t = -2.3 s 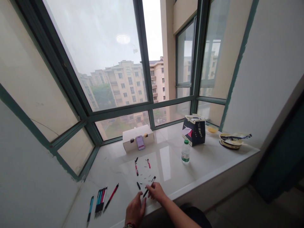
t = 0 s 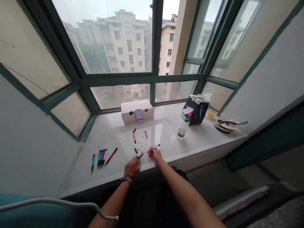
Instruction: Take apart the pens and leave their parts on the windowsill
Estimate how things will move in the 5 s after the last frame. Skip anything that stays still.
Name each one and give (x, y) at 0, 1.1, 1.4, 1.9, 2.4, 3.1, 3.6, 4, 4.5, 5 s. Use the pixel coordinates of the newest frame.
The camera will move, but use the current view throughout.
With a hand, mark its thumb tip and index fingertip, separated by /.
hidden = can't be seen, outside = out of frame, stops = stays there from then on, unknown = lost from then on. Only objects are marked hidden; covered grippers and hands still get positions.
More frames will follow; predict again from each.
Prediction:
black pen with clear barrel: (156, 147) (154, 144) (153, 145) (151, 135) (146, 131) (147, 143) (143, 145) stops
right hand: (151, 146)/(150, 150) (151, 145)/(151, 150) (151, 146)/(150, 150) (149, 137)/(148, 141) (145, 133)/(144, 137) (145, 146)/(149, 149) (145, 145)/(147, 151) (146, 137)/(147, 140) (145, 148)/(145, 148) (160, 149)/(160, 145)

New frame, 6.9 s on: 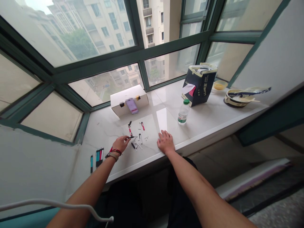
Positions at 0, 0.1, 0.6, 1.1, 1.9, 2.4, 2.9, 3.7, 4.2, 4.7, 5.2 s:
black pen grip section: (131, 137) (130, 136) (132, 132) (134, 132) (134, 128) stops
red pen with black grip: (110, 151) (110, 151) (110, 151) (110, 152) (109, 152) (112, 156) (127, 154) (146, 146) (149, 146) stops
left hand: (130, 139)/(129, 138) (129, 138)/(129, 137) (132, 132)/(131, 132) (132, 130)/(131, 135) (109, 156)/(109, 156) (110, 158)/(109, 159) (125, 156)/(124, 157) (144, 150)/(145, 148) (146, 152)/(146, 152) stops

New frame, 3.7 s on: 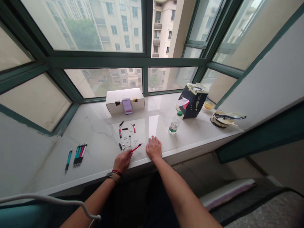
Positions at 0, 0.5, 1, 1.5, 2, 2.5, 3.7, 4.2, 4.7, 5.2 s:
left hand: (131, 153)/(132, 151) (133, 155)/(133, 156) (134, 155)/(133, 154) (132, 155)/(133, 156) (133, 155)/(133, 153) (134, 156)/(132, 153) (132, 155)/(132, 158) stops
right hand: (148, 145)/(149, 139) (148, 141)/(148, 148) (143, 143)/(145, 150) stops

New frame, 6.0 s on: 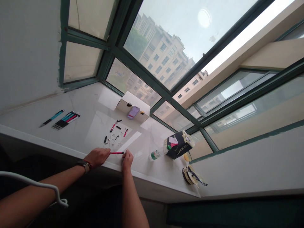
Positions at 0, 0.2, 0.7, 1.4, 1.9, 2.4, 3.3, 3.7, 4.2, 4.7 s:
right hand: (129, 149)/(125, 156) (129, 149)/(125, 156) (125, 147)/(122, 151) (122, 139)/(122, 137) (127, 158)/(126, 158) (123, 151)/(122, 160) (124, 147)/(123, 155) stops

